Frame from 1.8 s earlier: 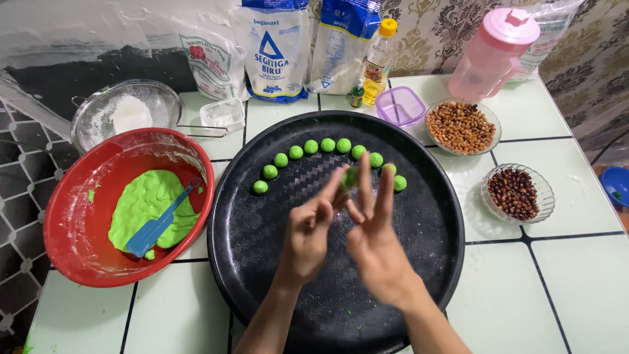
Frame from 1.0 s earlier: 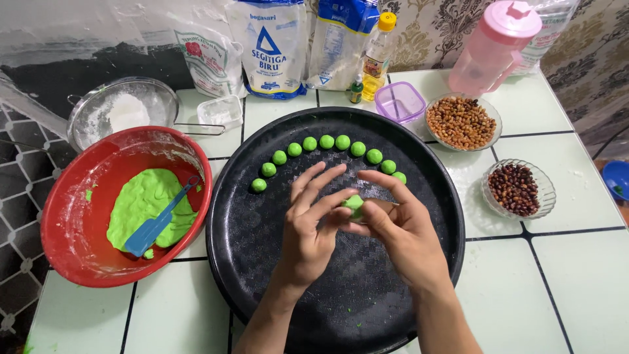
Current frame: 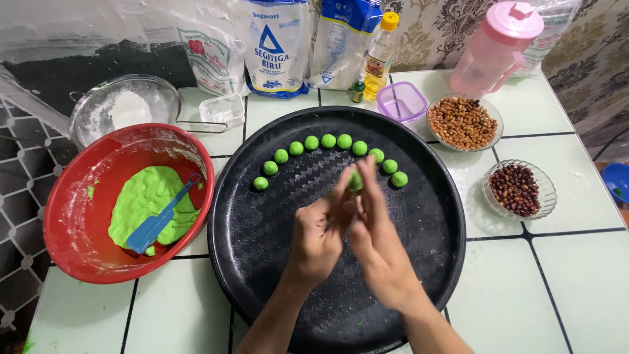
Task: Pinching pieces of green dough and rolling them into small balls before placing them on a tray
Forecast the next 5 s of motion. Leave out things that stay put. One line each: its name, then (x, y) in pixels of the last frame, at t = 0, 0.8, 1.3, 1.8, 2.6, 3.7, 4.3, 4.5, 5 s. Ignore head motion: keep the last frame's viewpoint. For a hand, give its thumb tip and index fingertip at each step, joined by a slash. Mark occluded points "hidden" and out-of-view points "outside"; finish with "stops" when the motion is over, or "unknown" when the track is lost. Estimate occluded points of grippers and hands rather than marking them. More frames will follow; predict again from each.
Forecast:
small piece of green dough: (355, 181) (351, 211) (347, 178) (352, 203) (360, 181) (379, 224) (402, 215) (368, 215) (417, 219)
left hand: (352, 206)/(350, 172) (361, 220)/(355, 181) (334, 201)/(340, 163) (336, 211)/(357, 179) (347, 200)/(352, 166) (381, 247)/(382, 201) (406, 340)/(393, 202) (347, 277)/(352, 185) (416, 260)/(413, 206)
right hand: (359, 222)/(366, 165) (351, 218)/(365, 176) (357, 231)/(379, 163) (351, 211)/(363, 164) (360, 204)/(389, 150) (423, 232)/(404, 155) (454, 207)/(408, 148) (416, 256)/(378, 163) (501, 205)/(464, 133)

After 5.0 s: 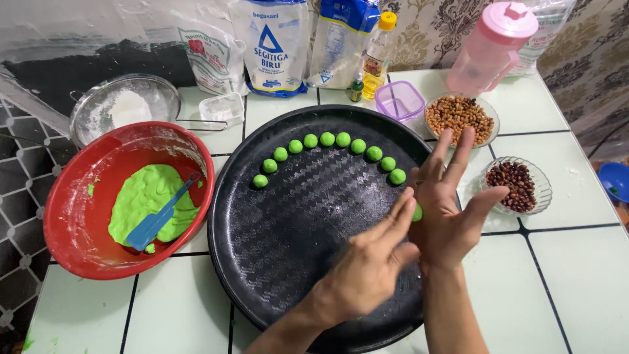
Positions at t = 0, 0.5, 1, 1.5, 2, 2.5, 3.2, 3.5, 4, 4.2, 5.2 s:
small piece of green dough: (416, 211) (340, 196) (352, 198) (353, 188) (350, 195) (348, 201) (348, 201) (348, 201) hidden hidden (337, 196)
left hand: (415, 251)/(412, 199) (340, 202)/(338, 183) (354, 201)/(356, 189) (325, 197)/(303, 155) (329, 200)/(318, 165) (292, 193)/(288, 150) (283, 167)/(281, 141) (264, 163)/(277, 136) (262, 161)/(308, 146) (277, 167)/(326, 152) (342, 210)/(340, 183)
right hand: (498, 195)/(462, 127) (377, 206)/(362, 171) (362, 206)/(358, 171) (359, 219)/(342, 187) (362, 224)/(336, 200) (407, 143)/(390, 127) (375, 101)/(385, 106) (382, 96)/(380, 102) (301, 207)/(297, 168) (307, 207)/(314, 161) (341, 199)/(348, 171)

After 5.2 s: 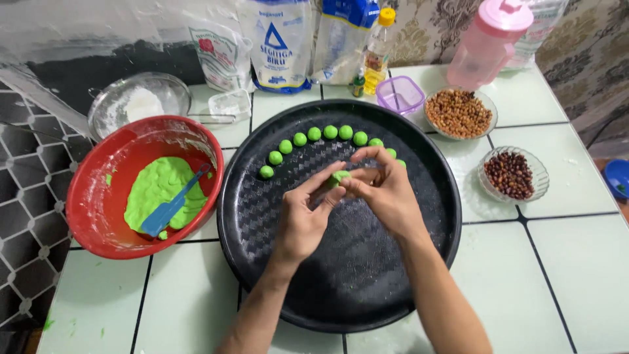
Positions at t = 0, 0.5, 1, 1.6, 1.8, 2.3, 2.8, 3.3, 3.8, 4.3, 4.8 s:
small piece of green dough: (340, 178) (345, 174) (341, 177) (344, 163) (323, 165) (345, 180) (351, 160) (337, 170) (345, 184) (342, 155) (344, 171)
left hand: (345, 188)/(343, 163) (337, 177)/(350, 161) (337, 168)/(336, 162) (337, 170)/(340, 152) (322, 164)/(320, 150) (346, 173)/(353, 162) (341, 169)/(347, 148) (330, 164)/(343, 144) (336, 174)/(340, 164) (341, 168)/(339, 142) (331, 169)/(347, 156)
right hand: (344, 180)/(351, 155) (346, 176)/(349, 154) (350, 175)/(351, 157) (354, 168)/(353, 151) (347, 178)/(358, 141) (340, 181)/(350, 150) (359, 164)/(360, 133) (342, 179)/(348, 140) (344, 183)/(356, 153) (360, 182)/(381, 129) (343, 178)/(347, 145)

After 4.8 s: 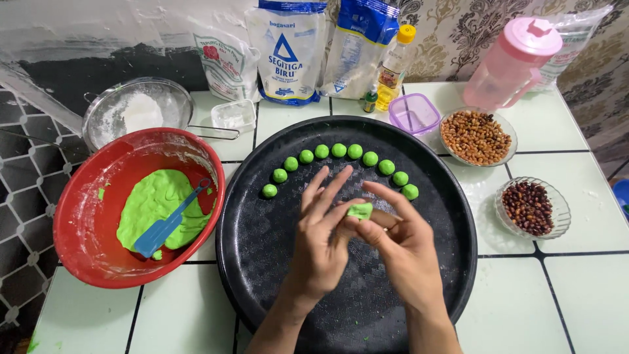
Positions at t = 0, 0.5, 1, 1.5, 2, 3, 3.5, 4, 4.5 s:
small piece of green dough: (360, 211) (353, 223) (349, 187) (364, 215) (354, 228) (357, 194) (361, 212) (359, 218) (343, 192)
left hand: (349, 221)/(365, 199) (342, 215)/(348, 207) (350, 213)/(345, 173) (349, 219)/(362, 184) (351, 231)/(366, 212) (350, 205)/(352, 182) (352, 214)/(363, 194) (342, 209)/(346, 202) (340, 202)/(343, 179)
right hand: (360, 225)/(364, 185) (362, 230)/(375, 194) (386, 254)/(407, 180) (364, 220)/(382, 175) (363, 240)/(366, 184) (363, 236)/(411, 183) (364, 224)/(372, 175) (364, 221)/(381, 184) (379, 244)/(393, 180)

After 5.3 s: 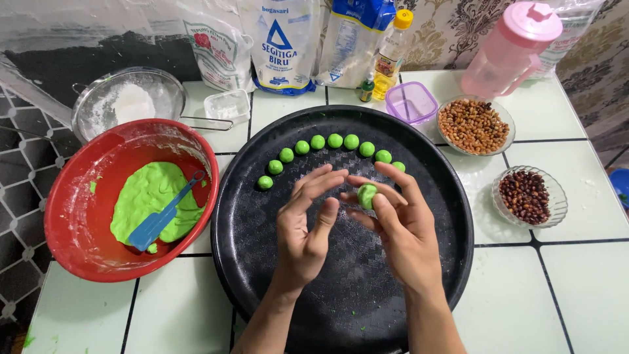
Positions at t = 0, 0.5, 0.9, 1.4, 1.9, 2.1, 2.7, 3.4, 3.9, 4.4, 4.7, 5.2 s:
small piece of green dough: (367, 197) (365, 213) (366, 201) (347, 263) (347, 266) (346, 272) (349, 210) (351, 178) (345, 199) (347, 210) (370, 185) (335, 195)
left hand: (335, 200)/(344, 178) (367, 222)/(371, 202) (350, 203)/(356, 189) (330, 191)/(332, 180) (322, 191)/(327, 180) (323, 194)/(328, 183) (361, 219)/(360, 187) (334, 191)/(346, 170) (343, 203)/(350, 182) (337, 202)/(341, 192) (357, 208)/(362, 176) (335, 195)/(346, 185)
right hand: (375, 200)/(376, 166) (365, 218)/(380, 182) (374, 202)/(390, 172) (369, 203)/(370, 176) (357, 270)/(334, 247) (355, 270)/(340, 252) (350, 209)/(361, 176) (378, 204)/(369, 165) (354, 219)/(361, 172) (354, 218)/(367, 182) (382, 194)/(392, 161) (360, 213)/(369, 176)

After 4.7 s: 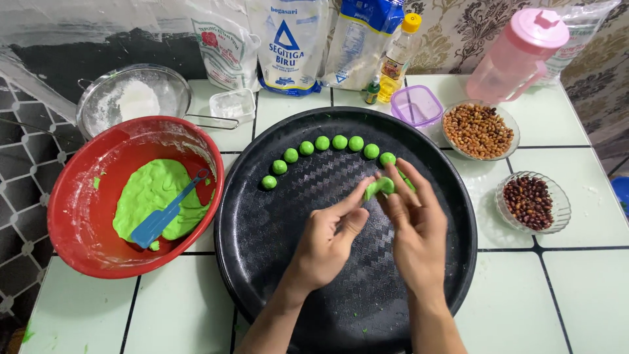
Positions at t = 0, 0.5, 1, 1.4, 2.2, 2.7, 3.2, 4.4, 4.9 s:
small piece of green dough: (378, 188) (344, 197) (366, 211) (384, 193) (378, 189) (359, 209) (354, 205) (374, 200) (356, 198)
left hand: (364, 210)/(369, 178) (342, 197)/(353, 187) (364, 215)/(367, 199) (361, 207)/(374, 184) (369, 211)/(368, 179) (355, 210)/(354, 195) (351, 201)/(352, 189) (358, 219)/(339, 160) (334, 193)/(345, 184)
right hand: (389, 197)/(398, 164) (367, 216)/(376, 178) (359, 219)/(372, 180) (387, 194)/(400, 161) (384, 202)/(385, 173) (363, 223)/(377, 172) (356, 213)/(368, 176) (367, 212)/(380, 166) (373, 201)/(383, 166)

